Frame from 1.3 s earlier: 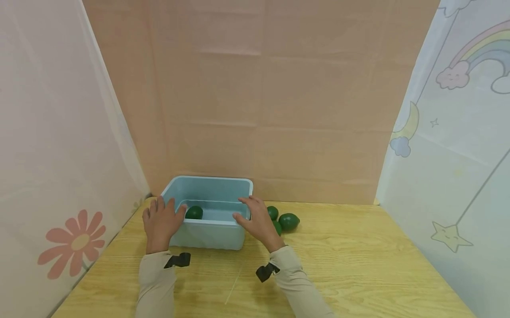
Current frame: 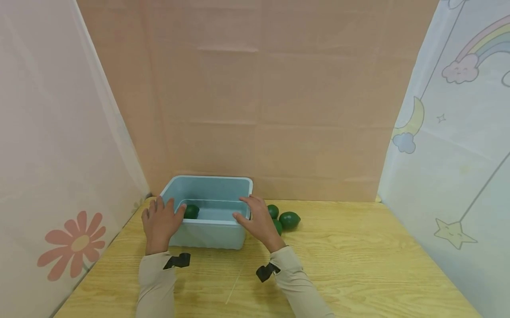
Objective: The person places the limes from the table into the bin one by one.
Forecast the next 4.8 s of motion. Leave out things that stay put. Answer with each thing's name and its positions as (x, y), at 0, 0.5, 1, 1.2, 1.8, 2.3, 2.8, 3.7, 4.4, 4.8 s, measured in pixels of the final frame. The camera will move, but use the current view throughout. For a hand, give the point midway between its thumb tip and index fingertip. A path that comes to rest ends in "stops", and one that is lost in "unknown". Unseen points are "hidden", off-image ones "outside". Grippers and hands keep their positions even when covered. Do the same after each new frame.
right hand: (238, 208) (241, 206) (243, 205) (244, 204) (247, 199) (251, 198) (253, 197) (258, 196) stops

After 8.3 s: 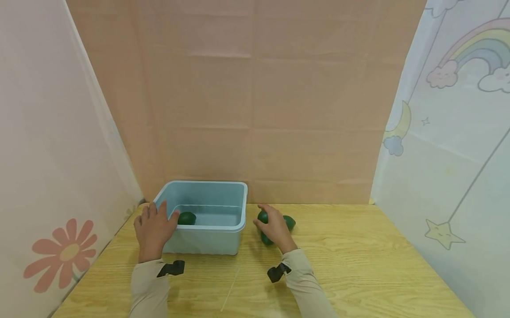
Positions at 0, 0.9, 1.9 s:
right hand: (259, 215) (260, 219) (262, 230)

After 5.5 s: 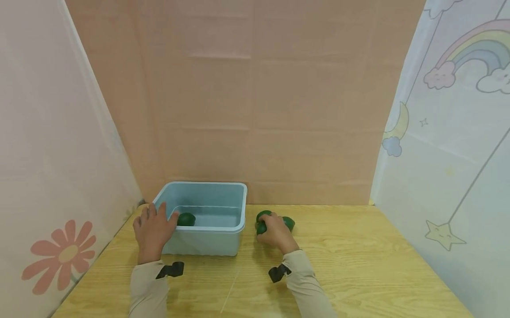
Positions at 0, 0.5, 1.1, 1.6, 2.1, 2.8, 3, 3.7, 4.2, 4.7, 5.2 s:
green lime: (263, 227) (262, 226) (263, 223) (263, 222) (263, 221) (263, 220) (263, 220) (262, 219) stops
right hand: (262, 232) (261, 229) (261, 227) (261, 226) (261, 224) (261, 222) (261, 221) (261, 219) stops

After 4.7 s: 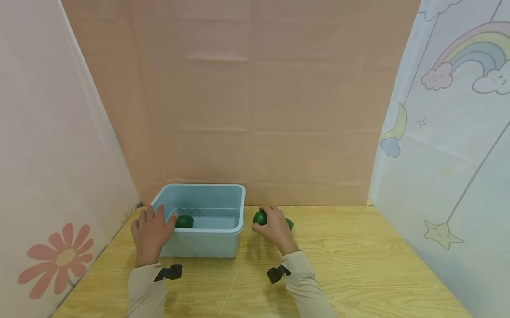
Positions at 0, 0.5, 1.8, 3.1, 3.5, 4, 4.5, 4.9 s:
right hand: (261, 219) (261, 217) (260, 215) (260, 212) (260, 211) (259, 210) stops

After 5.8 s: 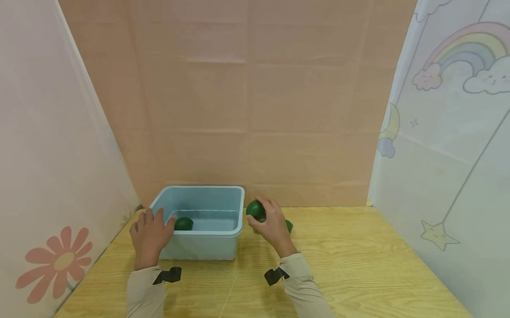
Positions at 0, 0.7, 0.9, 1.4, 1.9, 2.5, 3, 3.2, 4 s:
green lime: (256, 211) (254, 210) (252, 209) (250, 209) (245, 210) (238, 211) (234, 213) (230, 214) (226, 218)
right hand: (254, 208) (252, 208) (251, 208) (248, 208) (243, 210) (237, 213) (235, 215) (231, 216) (227, 219)

